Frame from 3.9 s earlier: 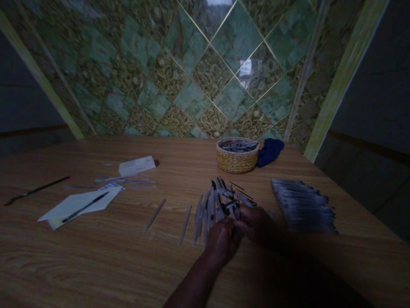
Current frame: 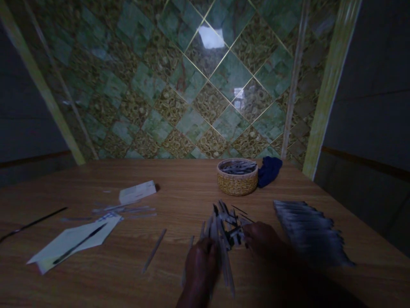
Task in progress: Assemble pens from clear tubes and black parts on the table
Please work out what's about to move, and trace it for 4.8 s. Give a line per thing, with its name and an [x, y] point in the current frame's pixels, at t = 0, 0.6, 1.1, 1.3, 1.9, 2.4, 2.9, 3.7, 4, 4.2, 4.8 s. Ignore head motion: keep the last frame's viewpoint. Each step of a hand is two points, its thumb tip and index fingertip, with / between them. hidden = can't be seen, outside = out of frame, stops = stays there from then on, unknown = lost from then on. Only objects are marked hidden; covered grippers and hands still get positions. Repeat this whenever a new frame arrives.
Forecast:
clear pen tube: hidden [223, 232] [214, 231] [215, 228] [214, 227] [227, 234] [230, 236] [236, 241] [235, 243] [233, 240] [230, 238]
black ink refill: hidden hidden hidden hidden [233, 227] [242, 198] [244, 197] [244, 200] [237, 208] hidden hidden
left hand: [213, 245]/[218, 252] [226, 246]/[229, 248] [216, 235]/[211, 229] [217, 235]/[212, 227] [218, 237]/[213, 230] [228, 245]/[225, 237] [231, 248]/[229, 242] [237, 258]/[237, 252] [239, 255]/[237, 253] [237, 252]/[236, 249] [235, 249]/[232, 246]
right hand: [249, 239]/[247, 241] [249, 229]/[247, 234] [240, 232]/[238, 234] [230, 237]/[228, 237] [234, 242]/[228, 244] [249, 203]/[242, 204] [251, 202]/[245, 205] [245, 214]/[244, 219] [241, 229]/[238, 229] [246, 226]/[238, 222] [249, 243]/[248, 243]

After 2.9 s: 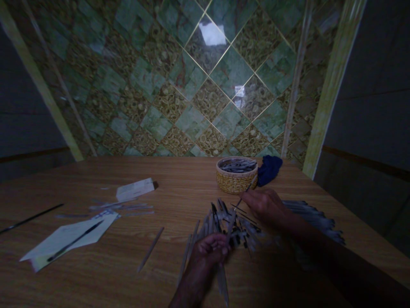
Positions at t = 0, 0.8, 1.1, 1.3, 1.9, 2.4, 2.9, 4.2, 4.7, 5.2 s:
clear pen tube: [229, 235] [234, 241] [234, 243] [231, 240] [229, 238] [235, 241] [238, 241] [240, 248] [245, 256] [245, 256]
black ink refill: [243, 196] [243, 199] [236, 207] hidden hidden hidden hidden hidden hidden hidden
left hand: [229, 248]/[227, 242] [235, 258]/[235, 252] [237, 255]/[236, 253] [235, 252]/[235, 249] [233, 249]/[230, 246] [238, 256]/[233, 253] [241, 259]/[235, 260] [242, 265]/[237, 261] [244, 272]/[242, 270] [243, 270]/[240, 268]
right hand: [250, 201]/[244, 204] [245, 213]/[243, 218] [240, 229]/[236, 229] [245, 226]/[237, 222] [247, 243]/[247, 243] [250, 248]/[248, 244] [249, 218]/[247, 224] [248, 225]/[248, 229] [258, 238]/[262, 243] [257, 237]/[258, 238]

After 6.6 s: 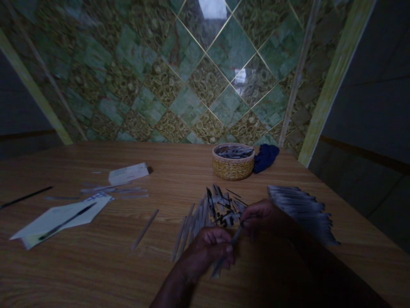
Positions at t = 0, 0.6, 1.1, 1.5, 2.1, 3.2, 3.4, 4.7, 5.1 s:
clear pen tube: [229, 250] [234, 240] [232, 237] [232, 236] [231, 236] [226, 235] [225, 236] [211, 231] [209, 252]
left hand: [235, 248]/[233, 249] [240, 247]/[231, 249] [237, 245]/[229, 248] [237, 243]/[228, 247] [236, 243]/[227, 246] [226, 236]/[227, 241] [225, 234]/[226, 238] [202, 212]/[202, 209] [220, 221]/[218, 224]
right hand: [243, 227]/[243, 227] [240, 224]/[252, 234] [240, 221]/[250, 231] [239, 218]/[249, 228] [240, 219]/[247, 227] [238, 215]/[243, 224] [237, 214]/[243, 223] [246, 210]/[252, 218] [263, 224]/[258, 225]

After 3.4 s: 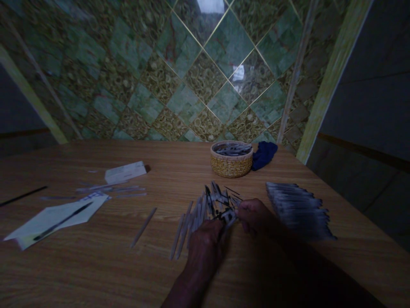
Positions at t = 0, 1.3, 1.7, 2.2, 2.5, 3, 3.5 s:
clear pen tube: [223, 233] [209, 229] [207, 250] [214, 253] [218, 237] [222, 235] [222, 239]
clear pen cap: hidden hidden hidden [241, 220] [238, 220] [236, 229] [235, 235]
left hand: [223, 231]/[224, 235] [200, 209]/[200, 207] [218, 218]/[216, 222] [228, 223]/[230, 230] [231, 230]/[234, 235] [233, 236]/[229, 252] [234, 241]/[231, 254]
right hand: [235, 211]/[241, 220] [244, 207]/[250, 215] [261, 221]/[256, 222] [243, 223]/[242, 222] [239, 225]/[237, 224] [240, 231]/[238, 233] [240, 237]/[237, 240]

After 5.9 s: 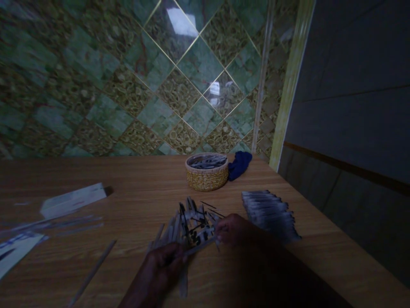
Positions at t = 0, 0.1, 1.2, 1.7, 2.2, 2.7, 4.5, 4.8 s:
left hand: [192, 255]/[178, 268] [191, 252]/[178, 265] [206, 252]/[197, 268] [201, 253]/[191, 268] [182, 248]/[179, 257] [184, 262]/[182, 270] unknown
right hand: [219, 238]/[218, 236] [218, 234]/[217, 230] [263, 192]/[261, 195] [259, 192]/[258, 194] [246, 202]/[247, 206] [220, 250]/[220, 254] [231, 234]/[231, 236] [234, 234]/[233, 234]

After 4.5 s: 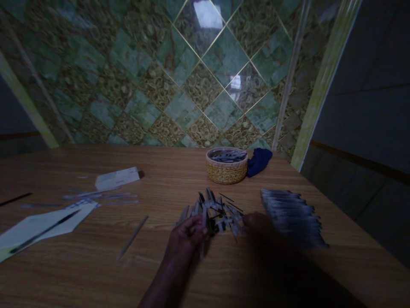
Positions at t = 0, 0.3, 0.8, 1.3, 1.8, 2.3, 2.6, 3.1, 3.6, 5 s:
clear pen tube: hidden [203, 233] [200, 227] [199, 239] [195, 240] [210, 240] [213, 236] [217, 239] [218, 241] [187, 244]
black ink refill: hidden hidden [241, 215] [236, 223] [228, 225] [230, 221] [241, 208] [239, 216] [232, 226] hidden
right hand: [247, 226]/[247, 228] [251, 226]/[249, 227] [252, 225]/[249, 227] [248, 235]/[246, 239] [239, 224]/[239, 230] [235, 212]/[236, 214] [257, 191]/[258, 198] [250, 198]/[251, 205] [234, 216]/[236, 221] [213, 270]/[214, 264]

